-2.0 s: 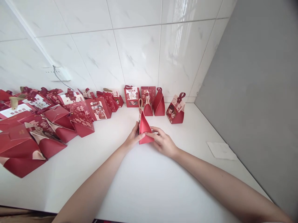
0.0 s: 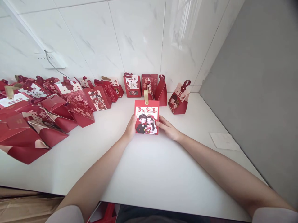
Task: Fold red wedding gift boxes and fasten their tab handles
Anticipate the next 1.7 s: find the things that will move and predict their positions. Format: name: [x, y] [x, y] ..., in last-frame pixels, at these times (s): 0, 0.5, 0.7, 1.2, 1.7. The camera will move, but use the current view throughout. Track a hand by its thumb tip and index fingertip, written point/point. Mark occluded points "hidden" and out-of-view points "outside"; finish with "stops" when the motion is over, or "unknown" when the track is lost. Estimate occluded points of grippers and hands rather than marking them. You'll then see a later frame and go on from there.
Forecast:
right hand: [156, 122]/[151, 114] [157, 122]/[153, 114] [155, 126]/[159, 108] [155, 123]/[154, 123] [154, 122]/[154, 121]

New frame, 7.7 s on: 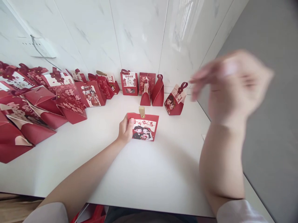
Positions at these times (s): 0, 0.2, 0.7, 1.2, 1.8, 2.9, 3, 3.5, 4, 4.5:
red gift box with cartoon couple and gold tab: [143, 128] [144, 130] [146, 128] [145, 126] [148, 126] [137, 115] [136, 115] [140, 118] stops
left hand: [133, 119]/[137, 117] [132, 118]/[138, 117] [134, 118]/[139, 119] [135, 118]/[141, 119] [142, 138]/[145, 122] [132, 123]/[129, 111] [130, 121]/[130, 108] [138, 124]/[132, 108] [138, 122]/[139, 114] [141, 127]/[139, 115]
right hand: [191, 74]/[172, 80] [140, 110]/[133, 109] [161, 114]/[165, 117] [163, 117]/[166, 115] [165, 113]/[170, 115] [153, 113]/[153, 102] [144, 109]/[146, 96] [149, 106]/[142, 107] [149, 116]/[145, 108] [150, 121]/[145, 110]

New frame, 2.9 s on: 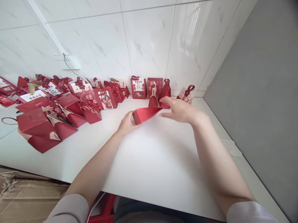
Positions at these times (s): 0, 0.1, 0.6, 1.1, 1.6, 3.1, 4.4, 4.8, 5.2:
red gift box with cartoon couple and gold tab: [145, 115] [145, 115] [148, 119] [150, 120] [149, 120] [146, 117] stops
left hand: [141, 124]/[138, 112] [139, 122]/[139, 109] [146, 124]/[140, 110] [146, 122]/[147, 115] [149, 127]/[148, 116] [147, 125]/[136, 106] [145, 129]/[142, 116] stops
right hand: [160, 113]/[160, 103] [151, 110]/[153, 99] [157, 108]/[150, 108] [157, 116]/[152, 110] [158, 121]/[153, 111] [152, 118]/[150, 112] [149, 127]/[148, 113] stops

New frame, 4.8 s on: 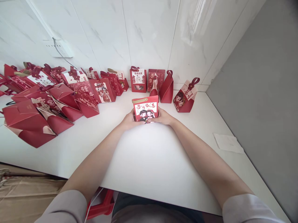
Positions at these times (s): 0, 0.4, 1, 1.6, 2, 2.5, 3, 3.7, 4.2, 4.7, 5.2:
left hand: [145, 123]/[142, 110] [145, 123]/[141, 109] [145, 123]/[141, 109] [145, 123]/[141, 109] [145, 123]/[141, 109] [145, 123]/[142, 109] [145, 123]/[141, 109] [145, 123]/[141, 109] [145, 123]/[141, 109] [145, 123]/[141, 109] [139, 109]/[135, 103]
right hand: [149, 122]/[148, 107] [149, 122]/[148, 107] [149, 122]/[148, 107] [149, 122]/[148, 107] [149, 122]/[148, 108] [149, 122]/[148, 107] [149, 122]/[148, 107] [149, 122]/[148, 108] [149, 122]/[148, 108] [149, 122]/[148, 108] [154, 108]/[149, 103]

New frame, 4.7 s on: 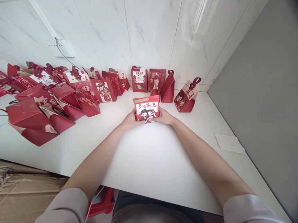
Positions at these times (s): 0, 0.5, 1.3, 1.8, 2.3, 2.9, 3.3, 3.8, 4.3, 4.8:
red gift box with cartoon couple and gold tab: [147, 110] [146, 104] [147, 110] [141, 110] [140, 108] [141, 108] [146, 109] stops
left hand: [146, 122]/[142, 109] [140, 108]/[136, 103] [140, 107]/[149, 111] [132, 104]/[146, 107] [131, 107]/[146, 108] [132, 107]/[144, 108] [138, 110]/[137, 106] [140, 111]/[140, 107] stops
right hand: [150, 121]/[149, 108] [155, 108]/[150, 102] [154, 110]/[148, 105] [152, 113]/[148, 109] [152, 112]/[150, 104] [153, 112]/[151, 104] [154, 110]/[151, 105] stops

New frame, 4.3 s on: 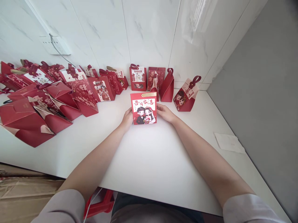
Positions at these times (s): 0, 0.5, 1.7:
left hand: [139, 110]/[140, 106] [140, 110]/[140, 107] [135, 104]/[141, 103]

